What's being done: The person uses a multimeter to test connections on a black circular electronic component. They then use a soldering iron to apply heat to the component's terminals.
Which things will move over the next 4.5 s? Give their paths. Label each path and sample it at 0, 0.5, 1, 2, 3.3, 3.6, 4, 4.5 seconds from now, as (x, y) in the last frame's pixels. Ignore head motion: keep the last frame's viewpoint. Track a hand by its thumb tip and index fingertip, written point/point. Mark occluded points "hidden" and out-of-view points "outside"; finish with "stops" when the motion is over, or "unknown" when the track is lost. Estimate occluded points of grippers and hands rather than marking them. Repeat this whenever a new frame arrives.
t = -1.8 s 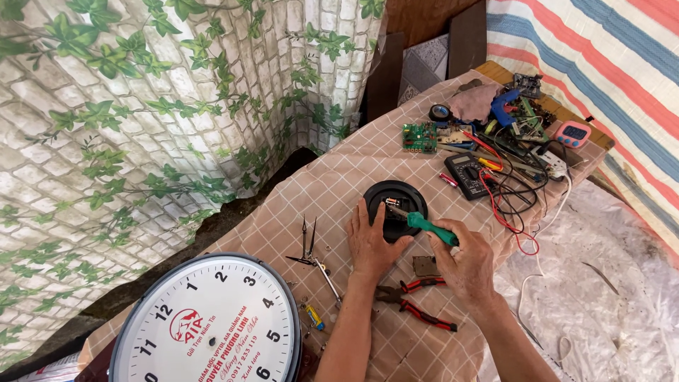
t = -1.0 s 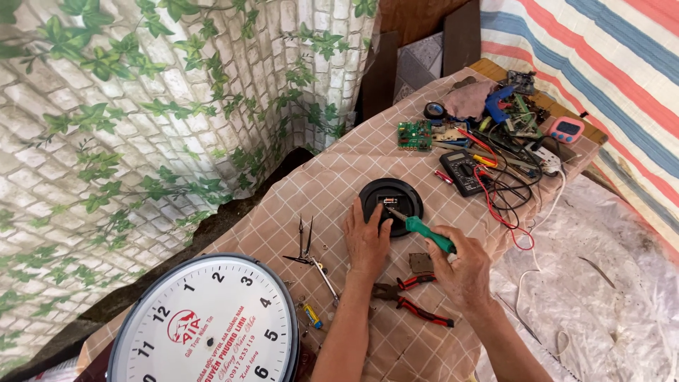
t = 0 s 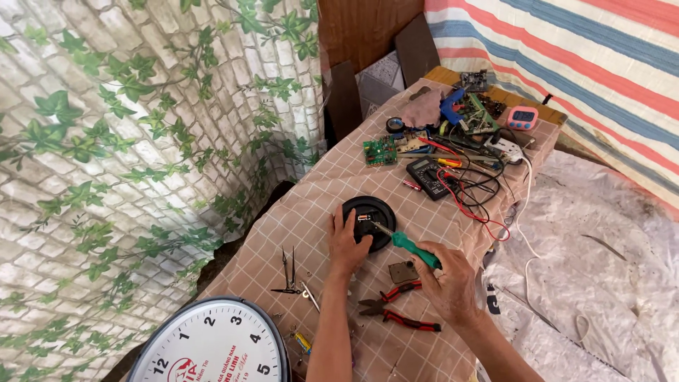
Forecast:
green-handled soldering iron: (402, 240) (392, 238) (377, 239) (381, 239) (380, 238) (385, 235) stops
right hand: (414, 260)/(417, 246) (406, 257)/(410, 245) (391, 258)/(394, 245) (393, 258)/(398, 246) (392, 255)/(394, 244) (396, 254)/(400, 244) stops

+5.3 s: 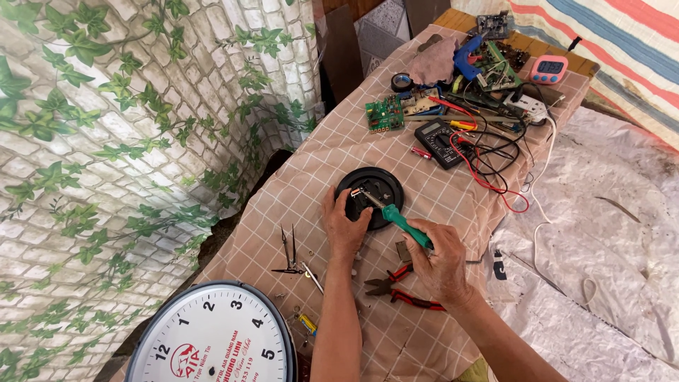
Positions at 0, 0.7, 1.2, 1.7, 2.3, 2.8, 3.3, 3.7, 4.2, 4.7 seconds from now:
right hand: (406, 234)/(410, 224) (396, 240)/(396, 231) (400, 238)/(401, 226) (394, 245)/(395, 233) (402, 242)/(405, 231) (402, 242)/(403, 231) (404, 245)/(405, 233) (409, 239)/(412, 229) stops

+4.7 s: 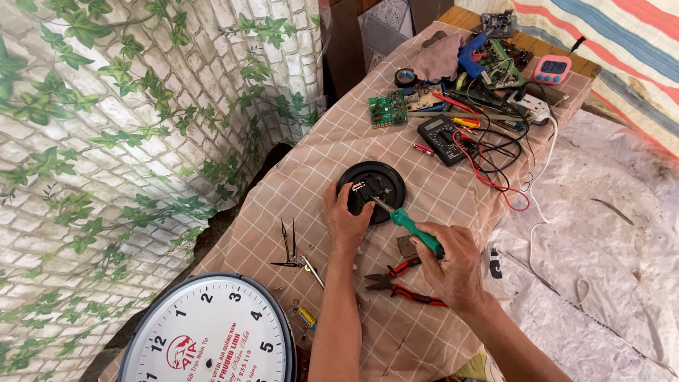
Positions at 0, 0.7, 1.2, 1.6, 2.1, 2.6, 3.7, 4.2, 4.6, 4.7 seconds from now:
green-handled soldering iron: (401, 218) (398, 219) (398, 218) (397, 214) (387, 212) stops
right hand: (415, 238)/(416, 227) (413, 243)/(415, 230) (413, 241)/(415, 231) (413, 238)/(414, 227) (400, 235)/(401, 225) (398, 236)/(400, 227) (401, 245)/(404, 233) (397, 240)/(398, 227) stops

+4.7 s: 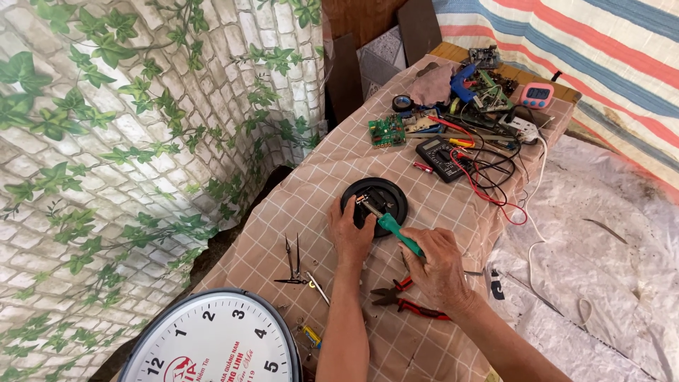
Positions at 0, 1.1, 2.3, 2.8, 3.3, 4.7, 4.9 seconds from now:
green-handled soldering iron: (388, 222) (389, 203) (383, 188) (386, 188) (394, 186) (386, 191) (384, 191)
right hand: (400, 243)/(401, 233) (401, 214)/(400, 204) (395, 185)/(392, 177) (398, 187)/(396, 179) (407, 186)/(404, 178) (398, 191)/(396, 184) (395, 191)/(393, 184)

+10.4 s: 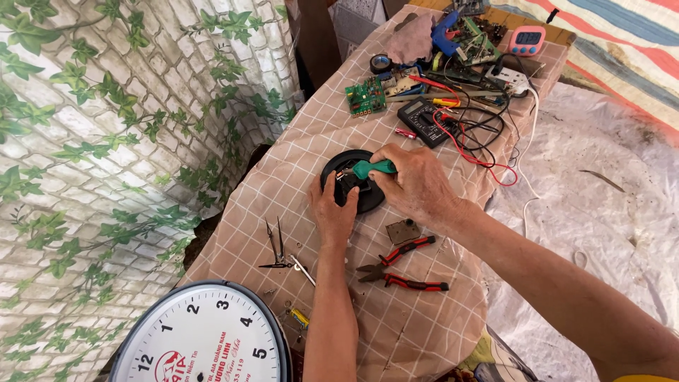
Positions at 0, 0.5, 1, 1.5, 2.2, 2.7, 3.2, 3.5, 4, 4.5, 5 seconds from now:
green-handled soldering iron: (363, 169) (359, 171) (360, 173) (364, 175) (367, 180) (372, 177) (376, 176) (375, 176) (376, 175) (373, 176) (379, 177)
right hand: (375, 171)/(373, 164) (374, 171)/(368, 165) (373, 174)/(369, 168) (377, 178)/(373, 171) (380, 183)/(376, 175) (385, 179)/(382, 172) (390, 183)/(387, 173) (389, 184)/(385, 175) (389, 182)/(385, 174) (388, 183)/(383, 174) (393, 188)/(389, 176)

